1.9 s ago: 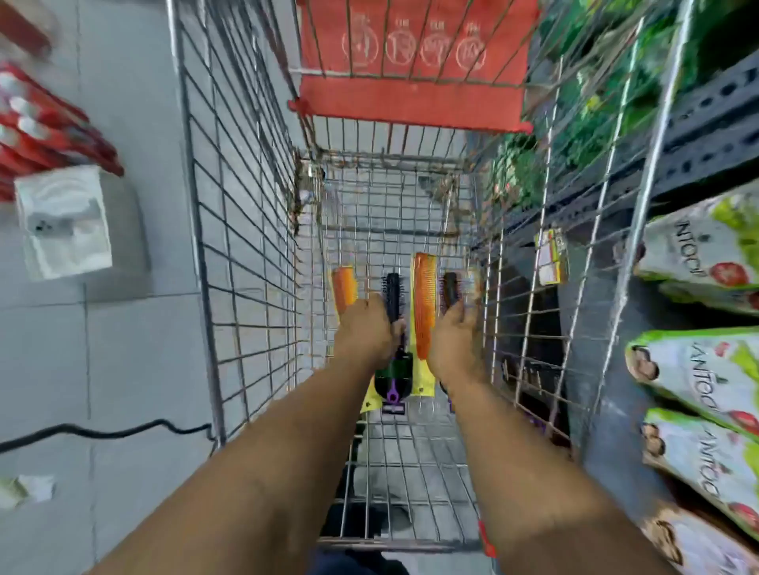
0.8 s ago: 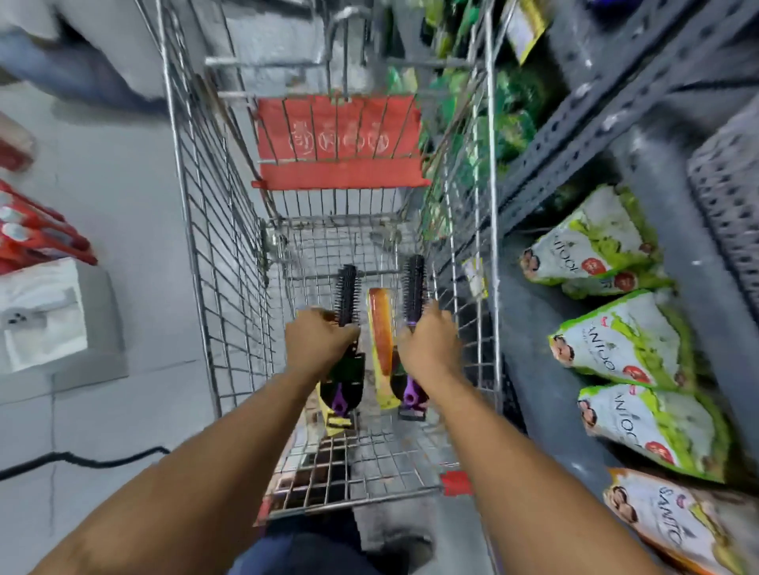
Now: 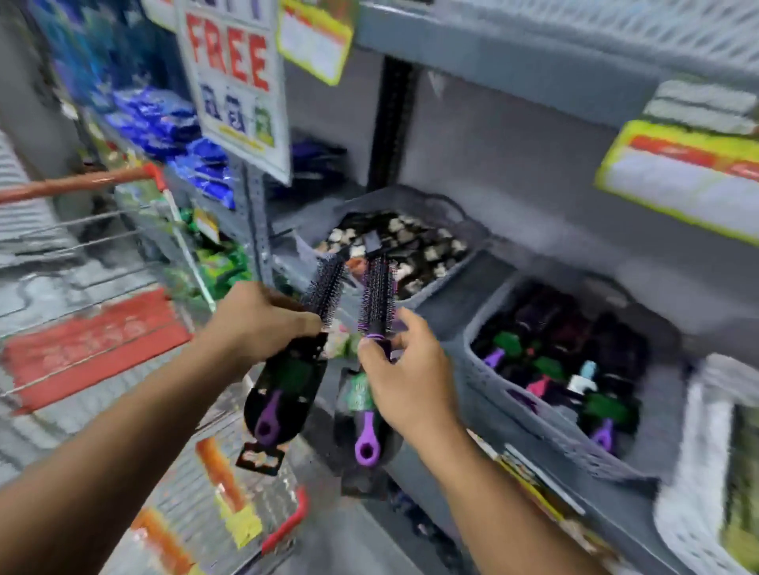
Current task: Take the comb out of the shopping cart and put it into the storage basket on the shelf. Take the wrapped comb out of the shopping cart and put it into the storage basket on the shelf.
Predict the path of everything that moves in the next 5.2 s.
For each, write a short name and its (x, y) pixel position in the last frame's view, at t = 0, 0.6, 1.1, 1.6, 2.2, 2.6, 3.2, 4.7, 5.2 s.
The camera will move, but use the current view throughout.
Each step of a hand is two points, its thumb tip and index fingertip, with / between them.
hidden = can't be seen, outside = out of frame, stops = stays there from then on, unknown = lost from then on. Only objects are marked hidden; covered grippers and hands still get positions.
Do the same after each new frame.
black round hairbrush with purple handle: (299, 350) (540, 316) (535, 356) (535, 352) hidden hidden hidden hidden (537, 350)
black round hairbrush with purple handle: (374, 362) (602, 348) (588, 375) (587, 378) hidden hidden hidden hidden (579, 376)
orange comb in yellow wrapper: (170, 554) (170, 554) (170, 554) (170, 554) (170, 554) (170, 554) (167, 553) (137, 457) (282, 355)
orange comb in yellow wrapper: (228, 490) (228, 490) (228, 490) (228, 490) (228, 490) (228, 490) (229, 491) (220, 409) (370, 351)
left hand: (321, 328)/(306, 329) (582, 307)/(552, 298) (575, 345)/(546, 332) (555, 337)/(533, 328) (203, 288)/(200, 283) (89, 451)/(81, 455) (160, 541)/(150, 567) (132, 448)/(128, 445) (288, 340)/(284, 331)
right hand: (364, 341)/(379, 312) (609, 325)/(635, 322) (601, 357)/(620, 355) (601, 368)/(615, 364) (306, 289)/(318, 258) (175, 401)/(188, 373) (215, 499)/(233, 489) (204, 407)/(193, 413) (356, 344)/(344, 345)

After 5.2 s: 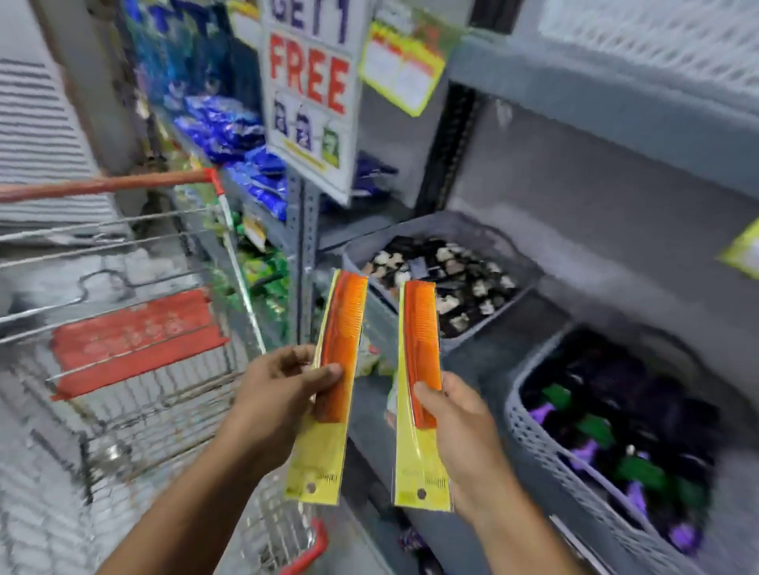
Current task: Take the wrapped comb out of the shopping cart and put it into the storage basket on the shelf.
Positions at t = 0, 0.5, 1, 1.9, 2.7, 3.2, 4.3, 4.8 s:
orange comb in yellow wrapper: (331, 385) (587, 454) outside outside outside outside stops
orange comb in yellow wrapper: (421, 394) (724, 511) outside outside outside outside outside outside
left hand: (341, 372)/(338, 363) (601, 437)/(601, 430) outside outside outside outside outside outside
right hand: (411, 386)/(399, 386) (719, 494)/(705, 485) outside outside outside outside outside outside

